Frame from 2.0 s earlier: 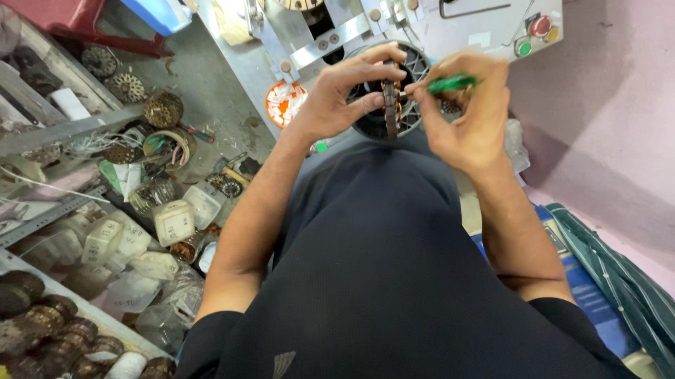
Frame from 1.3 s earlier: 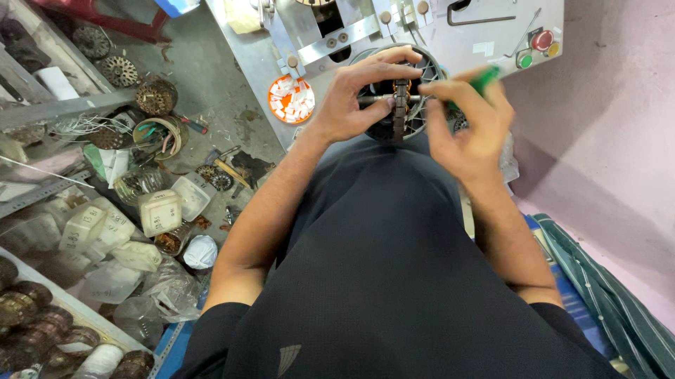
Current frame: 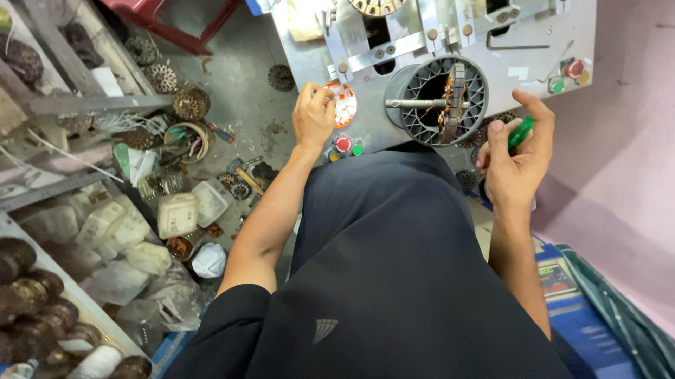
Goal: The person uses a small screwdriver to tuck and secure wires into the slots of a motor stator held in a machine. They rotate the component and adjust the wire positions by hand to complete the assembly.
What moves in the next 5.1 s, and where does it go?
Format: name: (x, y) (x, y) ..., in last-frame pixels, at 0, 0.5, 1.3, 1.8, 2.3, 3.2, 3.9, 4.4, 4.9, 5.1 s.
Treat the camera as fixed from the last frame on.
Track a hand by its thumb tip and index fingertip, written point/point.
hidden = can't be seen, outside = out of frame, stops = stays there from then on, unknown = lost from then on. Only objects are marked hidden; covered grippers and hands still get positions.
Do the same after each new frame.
copper-wound motor stator on a shaft: (455, 102) (455, 102) (455, 102) (451, 105) (449, 107) (451, 107) (449, 108) (442, 108) (455, 87) (454, 99)
small green-handled screwdriver: (517, 137) (486, 163) (494, 139) (498, 125) (485, 123) (484, 104) (497, 89) (482, 87) (528, 86) (539, 94)
small white insulation paper piece: hidden (356, 130) (458, 128) (471, 99) (467, 94) hidden hidden hidden hidden hidden
left hand: (333, 101)/(330, 96) (386, 128)/(384, 117) (450, 130)/(451, 121) (457, 100)/(480, 65) (455, 101)/(471, 73) (450, 92)/(467, 68) (450, 99)/(471, 69) (445, 89)/(468, 59) (455, 116)/(474, 36) (462, 126)/(479, 44)
right hand: (495, 120)/(518, 98) (462, 153)/(465, 144) (464, 127)/(467, 118) (473, 107)/(483, 98) (467, 103)/(475, 94) (466, 103)/(467, 92) (461, 103)/(466, 94) (458, 99)/(464, 86) (536, 71)/(562, 50) (533, 86)/(576, 74)

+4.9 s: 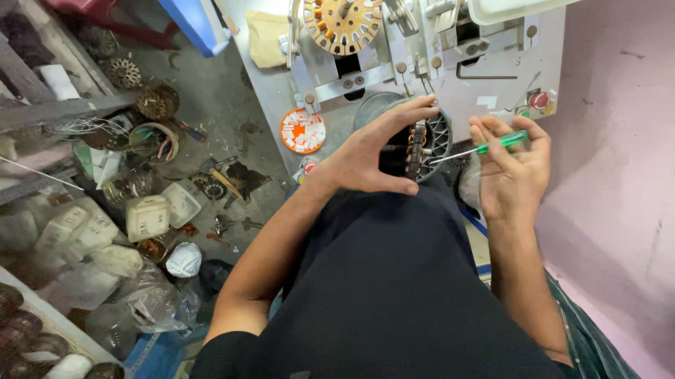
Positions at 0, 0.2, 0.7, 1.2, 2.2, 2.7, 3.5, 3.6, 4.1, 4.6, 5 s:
copper-wound motor stator on a shaft: (416, 146) (414, 158) (422, 166) (421, 164) (426, 164) (425, 163) (420, 171) stops
small green-handled screwdriver: (485, 148) (494, 160) (443, 204) (459, 198) (475, 140) (480, 142) (488, 152) (500, 156) (475, 166) (471, 169) (472, 181)
small white insulation paper piece: hidden hidden hidden hidden hidden hidden hidden hidden hidden (316, 132) (332, 147)
left hand: (412, 188)/(429, 114) (420, 194)/(435, 121) (411, 168)/(434, 136) (410, 167)/(427, 142) (409, 154)/(427, 137) (404, 152)/(430, 129) (342, 141)/(338, 132) (310, 141)/(302, 134) (305, 136)/(300, 137) (320, 136)/(311, 133) (313, 145)/(310, 141)
right hand: (492, 137)/(517, 115) (488, 155)/(529, 142) (434, 189)/(463, 216) (442, 180)/(481, 215) (455, 147)/(500, 133) (440, 152)/(445, 145) (459, 146)/(477, 115) (472, 147)/(498, 115) (448, 159)/(457, 138) (447, 162)/(451, 147) (447, 170)/(442, 157)

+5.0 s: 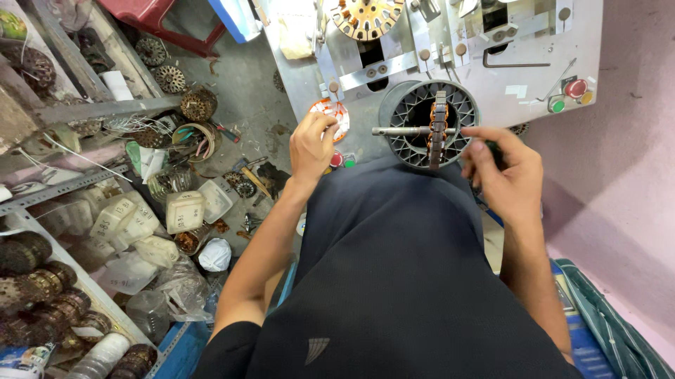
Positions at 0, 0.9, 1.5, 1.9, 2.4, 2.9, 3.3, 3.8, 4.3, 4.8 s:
small green-handled screwdriver: (494, 154) (447, 175) (453, 176) (484, 161) (478, 160) (480, 162) (478, 162) (471, 160) (484, 158) (468, 160)
small white insulation paper piece: (355, 127) (404, 163) (437, 147) (456, 137) (451, 135) (453, 135) (454, 134) (454, 133) (454, 134) hidden
left hand: (336, 126)/(334, 122) (397, 165)/(394, 147) (421, 166)/(424, 163) (427, 132)/(446, 96) (429, 139)/(451, 114) (434, 137)/(449, 115) (433, 139)/(453, 110) (436, 140)/(453, 113) (437, 141)/(453, 114) (433, 134)/(450, 114)
right hand: (468, 143)/(463, 130) (409, 164)/(413, 154) (436, 165)/(439, 160) (460, 142)/(468, 135) (455, 140)/(464, 133) (455, 141)/(463, 137) (455, 140)/(464, 137) (456, 140)/(464, 132) (459, 138)/(467, 135) (453, 140)/(457, 132)

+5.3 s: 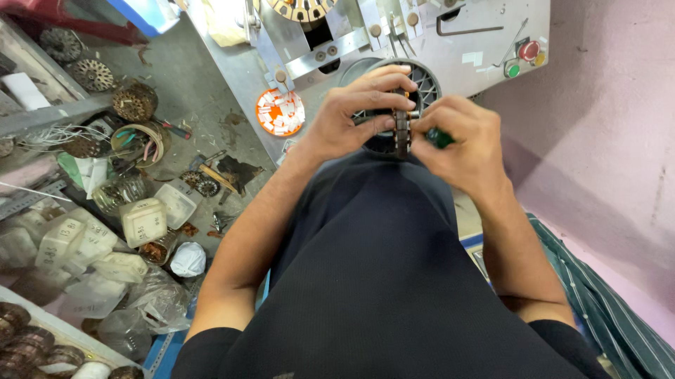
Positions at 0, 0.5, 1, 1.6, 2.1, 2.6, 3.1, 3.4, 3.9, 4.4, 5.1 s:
copper-wound motor stator on a shaft: (402, 126) (400, 126) (398, 130) (402, 131) (417, 120) (426, 124) (426, 127) (426, 127) (415, 136) (401, 119) (401, 119)
small green-handled screwdriver: (438, 137) (438, 134) (450, 110) (435, 112) (491, 118) (452, 161) (462, 136) (472, 128) (463, 99) (525, 98) (493, 109)
left hand: (393, 125)/(409, 104) (394, 123)/(410, 102) (395, 135)/(412, 103) (394, 133)/(412, 102) (422, 156)/(425, 71) (404, 126)/(428, 91) (405, 127)/(424, 97) (404, 121)/(424, 95) (398, 124)/(415, 103) (332, 110)/(325, 106) (277, 103)/(278, 98)
right hand: (415, 133)/(420, 125) (414, 129)/(414, 119) (415, 128)/(418, 116) (412, 128)/(417, 109) (489, 117)/(536, 96) (436, 146)/(481, 174) (442, 131)/(490, 133) (450, 125)/(513, 108) (442, 111)/(486, 66) (495, 91)/(579, 72) (469, 106)/(532, 80)

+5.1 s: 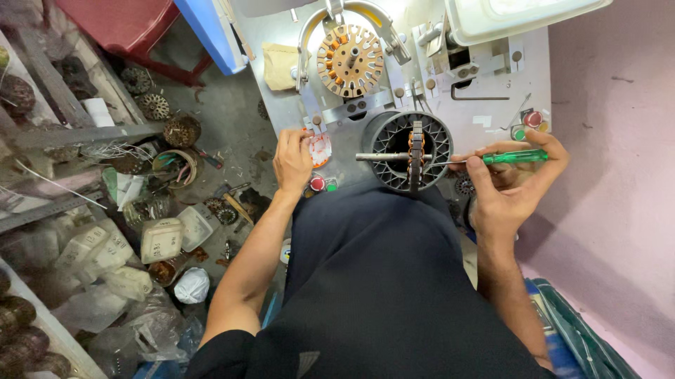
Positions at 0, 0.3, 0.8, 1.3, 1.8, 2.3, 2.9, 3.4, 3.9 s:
small green-handled screwdriver: (494, 159) (478, 164) (421, 187) (422, 193) (422, 193) (433, 189) (459, 171) (451, 205) (451, 206)
small white insulation paper piece: hidden hidden (380, 179) (389, 184) (397, 185) (404, 185) (443, 164) stops
small white insulation paper piece: hidden hidden hidden hidden hidden hidden (399, 182) (413, 191) (419, 191)
left hand: (307, 139)/(309, 135) (312, 143)/(308, 138) (377, 186)/(365, 166) (383, 186)/(380, 178) (389, 187)/(390, 178) (396, 186)/(393, 178) (393, 185)/(389, 176) (409, 189)/(407, 177) (411, 193)/(413, 184)
right hand: (473, 155)/(526, 139) (467, 159)/(471, 133) (390, 178)/(392, 171) (397, 183)/(398, 177) (403, 183)/(405, 179) (407, 187)/(411, 180) (440, 165)/(449, 157) (415, 197)/(424, 185) (422, 191)/(429, 184)

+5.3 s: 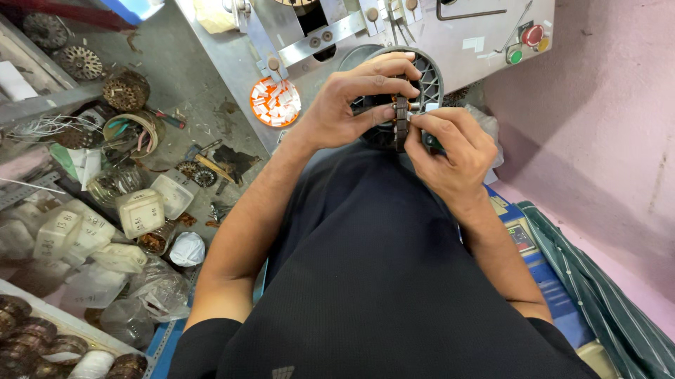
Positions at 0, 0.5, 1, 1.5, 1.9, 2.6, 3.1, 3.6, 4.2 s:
copper-wound motor stator on a shaft: (402, 115) (398, 121) (393, 125) (393, 127) (396, 123) (409, 122) (411, 118) (412, 112) (425, 123)
small green-handled screwdriver: (431, 142) (447, 118) (451, 104) (466, 113) (478, 121) (459, 135) (484, 102) (447, 114) hidden
left hand: (397, 117)/(410, 91) (393, 120)/(408, 94) (395, 130)/(412, 92) (385, 132)/(407, 82) (408, 154)/(419, 82) (400, 123)/(414, 93) (396, 111)/(416, 86) (399, 109)/(416, 83) (412, 118)/(419, 106)
right hand: (414, 122)/(418, 116) (415, 125)/(416, 109) (413, 119)/(419, 109) (442, 115)/(456, 75) (457, 117)/(532, 101) (438, 127)/(488, 138) (458, 104)/(523, 93) (435, 108)/(466, 103) (441, 108)/(443, 102)

